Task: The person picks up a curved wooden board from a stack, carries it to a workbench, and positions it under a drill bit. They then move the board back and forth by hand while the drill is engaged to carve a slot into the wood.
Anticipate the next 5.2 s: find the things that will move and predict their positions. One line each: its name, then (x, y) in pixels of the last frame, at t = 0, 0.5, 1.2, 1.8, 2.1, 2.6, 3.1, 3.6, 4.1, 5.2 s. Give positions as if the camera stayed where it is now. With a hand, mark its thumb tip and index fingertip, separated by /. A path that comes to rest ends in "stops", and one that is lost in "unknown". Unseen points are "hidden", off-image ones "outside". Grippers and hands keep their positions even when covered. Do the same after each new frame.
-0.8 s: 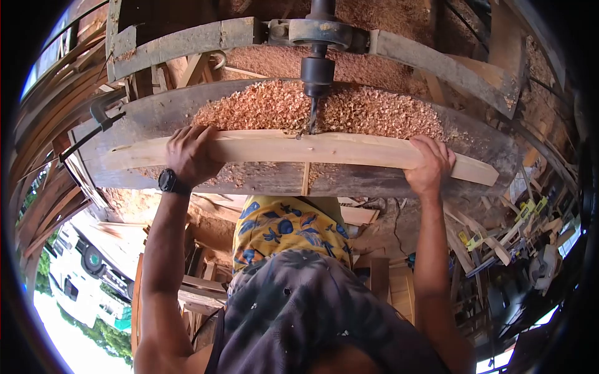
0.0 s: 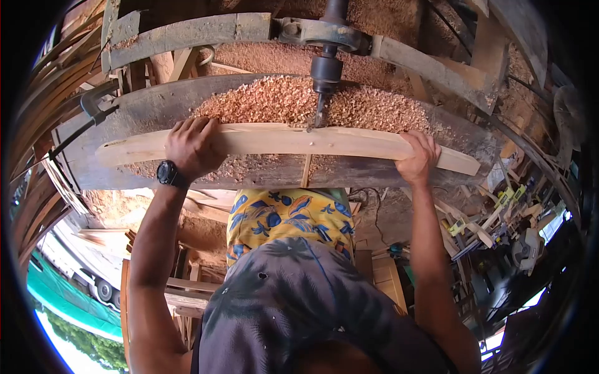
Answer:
curved pale wooden board: (307, 141) (314, 144) (317, 151) (313, 147) (313, 150) (313, 141) (315, 144) (313, 141) (320, 154) (321, 151)
left hand: (215, 139)/(217, 121) (229, 151)/(227, 133) (232, 164)/(230, 148) (234, 154)/(231, 135) (237, 161)/(232, 144) (236, 142)/(234, 121) (233, 149)/(231, 125) (238, 148)/(235, 126) (248, 173)/(240, 156) (246, 167)/(239, 141)
right hand: (399, 151)/(401, 134) (407, 148)/(410, 132) (411, 144)/(411, 127) (406, 149)/(410, 133) (412, 147)/(411, 131) (406, 152)/(410, 136) (413, 147)/(411, 130) (411, 148)/(414, 132) (420, 140)/(416, 123) (418, 143)/(417, 128)

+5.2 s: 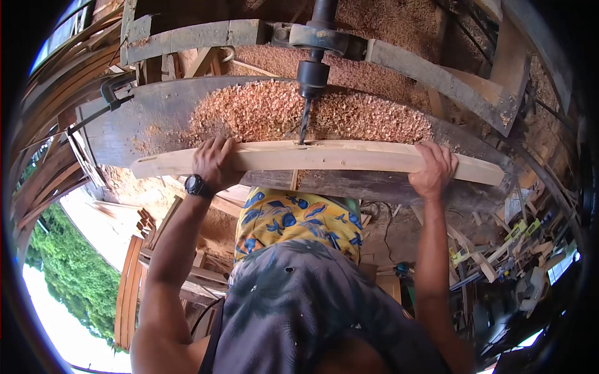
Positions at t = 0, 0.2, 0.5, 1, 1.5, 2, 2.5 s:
curved pale wooden board: (309, 156) (307, 150) (309, 152) (306, 147) (293, 145) (306, 146) (304, 146)
left hand: (238, 163)/(233, 138) (236, 153)/(234, 125) (239, 152)/(236, 128) (235, 140)/(234, 121) (212, 136)/(211, 120) (237, 148)/(229, 123) (240, 143)/(236, 122)
right hand: (418, 159)/(418, 142) (416, 164)/(417, 148) (418, 164)/(419, 147) (416, 169)/(416, 151) (400, 164)/(400, 146) (417, 162)/(417, 143) (416, 165)/(419, 147)

